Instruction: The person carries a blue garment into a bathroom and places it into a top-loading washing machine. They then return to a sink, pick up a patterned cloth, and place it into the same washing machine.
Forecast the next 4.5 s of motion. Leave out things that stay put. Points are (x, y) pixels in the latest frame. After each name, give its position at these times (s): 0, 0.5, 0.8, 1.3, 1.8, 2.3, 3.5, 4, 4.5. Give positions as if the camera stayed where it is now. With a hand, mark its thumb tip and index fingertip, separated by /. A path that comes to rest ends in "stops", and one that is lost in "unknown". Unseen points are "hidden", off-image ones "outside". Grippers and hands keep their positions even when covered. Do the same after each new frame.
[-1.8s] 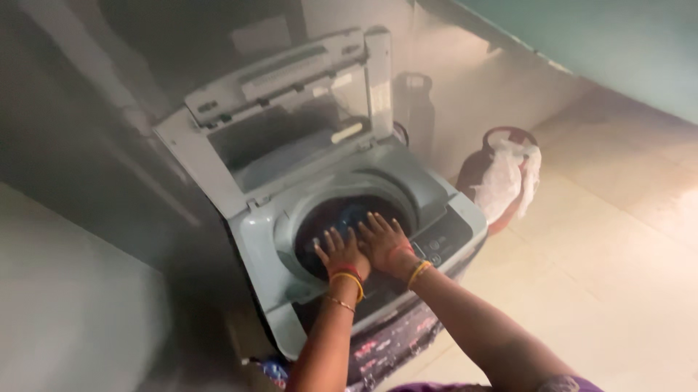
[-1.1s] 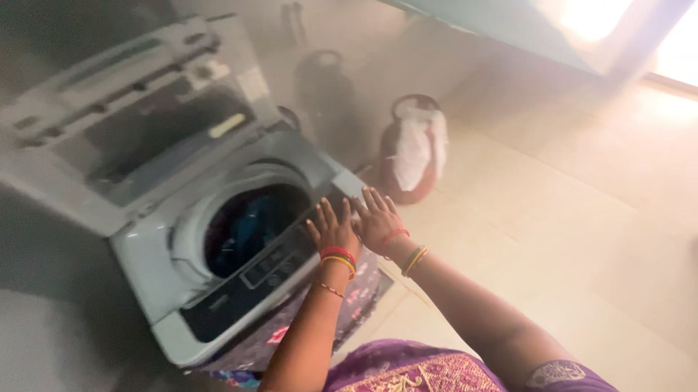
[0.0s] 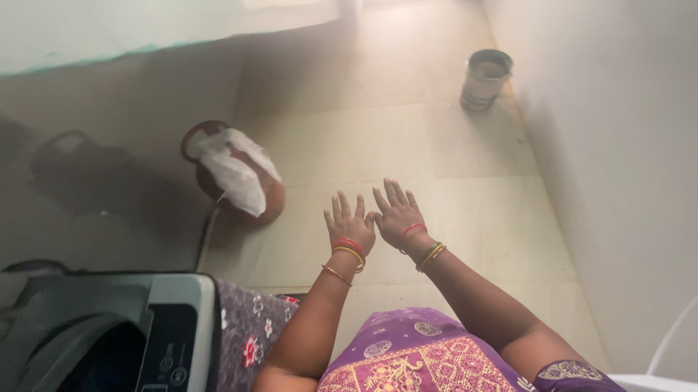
left hand: (373, 212)/(358, 194) (432, 148)/(417, 130) (454, 113)/(439, 98) (436, 63)/(427, 49) (442, 24)/(436, 12) outside outside outside outside
right hand: (373, 213)/(375, 186) (433, 150)/(436, 124) (453, 114)/(456, 91) (435, 66)/(442, 44) (445, 24)/(451, 6) outside outside outside outside

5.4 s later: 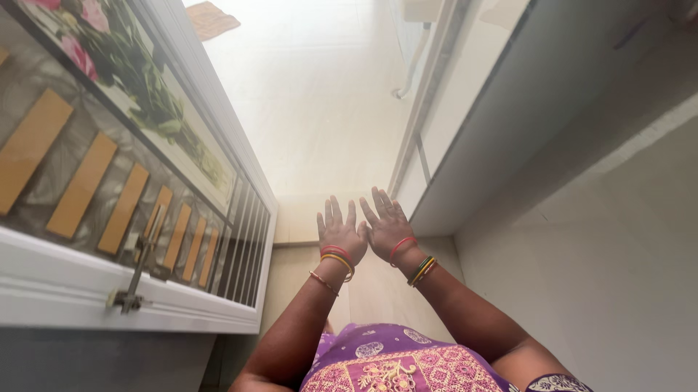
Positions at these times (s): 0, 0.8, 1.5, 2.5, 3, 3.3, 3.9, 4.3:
left hand: (364, 223)/(350, 200) (326, 127)/(318, 112) (332, 62)/(323, 51) (315, 1)/outside outside outside outside outside
right hand: (364, 226)/(364, 198) (328, 130)/(331, 107) (333, 66)/(335, 44) (315, 1)/outside outside outside outside outside

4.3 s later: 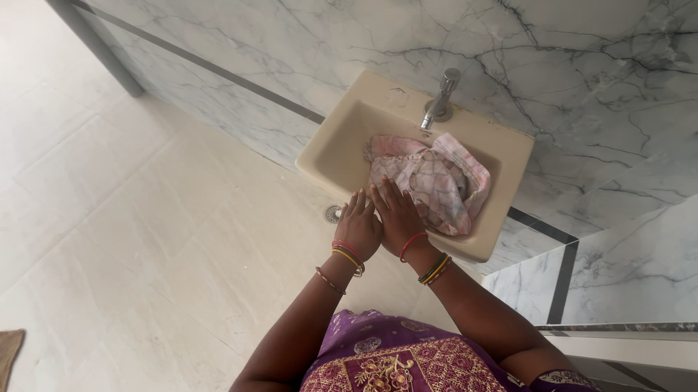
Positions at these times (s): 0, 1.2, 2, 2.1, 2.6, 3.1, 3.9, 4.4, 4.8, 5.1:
pink and white patterned cloth: (430, 183) (430, 183) (419, 180) (419, 179) (412, 160) (399, 161) (468, 246) (535, 339) (586, 381) outside
left hand: (375, 219)/(373, 198) (393, 167)/(394, 137) (415, 193)/(415, 154) (421, 184)/(418, 154) (421, 145)/(430, 141) (400, 133)/(410, 131) (479, 208)/(490, 213) (567, 308)/(584, 331) (620, 353)/(631, 378) (663, 390)/outside
right hand: (375, 217)/(374, 186) (390, 167)/(402, 140) (430, 183)/(446, 153) (428, 176)/(441, 152) (430, 160)/(442, 143) (436, 153)/(439, 155) (528, 272)/(512, 245) (571, 369)/(562, 335) outside/(640, 391) outside

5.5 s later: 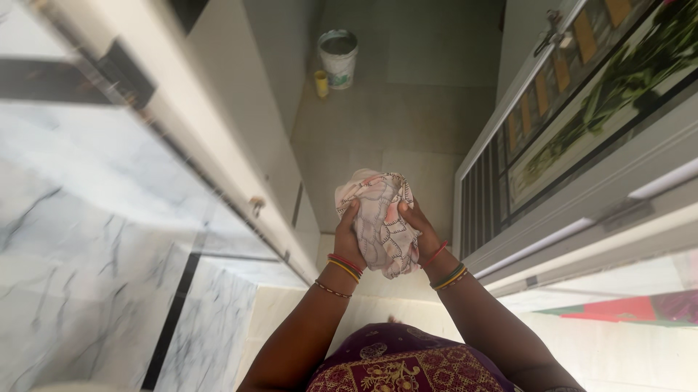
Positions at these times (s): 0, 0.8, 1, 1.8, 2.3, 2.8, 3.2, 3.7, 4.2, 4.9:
pink and white patterned cloth: (381, 221) (436, 123) (434, 97) (442, 31) outside outside outside outside outside outside
left hand: (355, 201)/(374, 194) (418, 101)/(416, 101) (416, 76)/(421, 74) (426, 2)/(411, 18) outside outside outside outside outside outside
right hand: (404, 202)/(385, 187) (465, 109)/(446, 106) (463, 85)/(442, 86) (467, 17)/(461, 18) outside outside outside outside outside outside

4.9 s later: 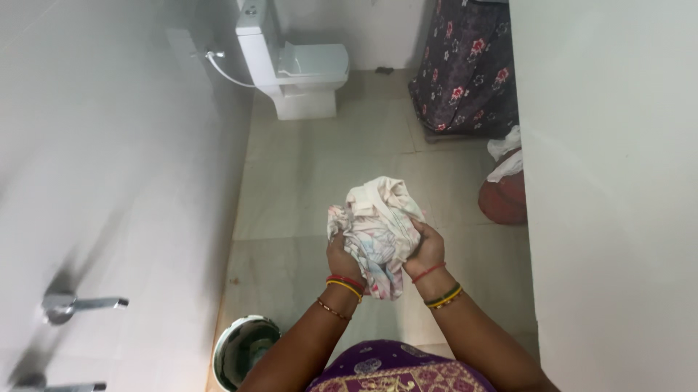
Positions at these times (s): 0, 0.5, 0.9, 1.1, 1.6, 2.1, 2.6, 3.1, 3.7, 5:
pink and white patterned cloth: (377, 233) (377, 156) (358, 111) (349, 86) (362, 50) (380, 10) outside outside outside outside
left hand: (340, 227)/(349, 214) (344, 153)/(347, 148) (331, 111)/(334, 108) (320, 78)/(320, 83) (338, 34)/(337, 34) outside outside outside outside outside
right hand: (414, 217)/(398, 205) (408, 142)/(394, 135) (387, 101)/(378, 95) (378, 80)/(369, 73) (388, 48)/(377, 44) (403, 16)/(393, 12) outside outside outside outside

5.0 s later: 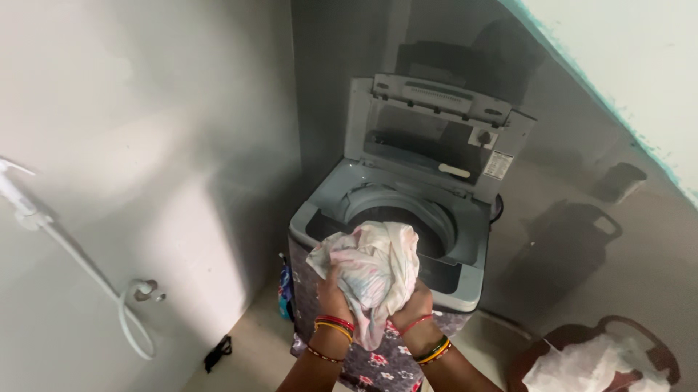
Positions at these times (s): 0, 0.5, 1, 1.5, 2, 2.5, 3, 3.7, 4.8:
pink and white patterned cloth: (370, 272) (373, 244) (365, 236) (371, 224) (372, 226) (367, 208) (371, 204) (388, 203) (394, 222)
left hand: (336, 263)/(338, 254) (366, 240)/(354, 223) (351, 230)/(338, 220) (348, 208)/(342, 210) (357, 218)/(350, 212) (351, 203)/(346, 192) (357, 198)/(349, 193) (376, 191)/(376, 191) (386, 226)/(397, 208)
right hand: (408, 273)/(391, 259) (405, 236)/(390, 221) (386, 245)/(382, 228) (398, 235)/(392, 220) (399, 230)/(392, 219) (389, 220)/(386, 208) (386, 214)/(387, 205) (403, 205)/(402, 201) (394, 246)/(395, 239)

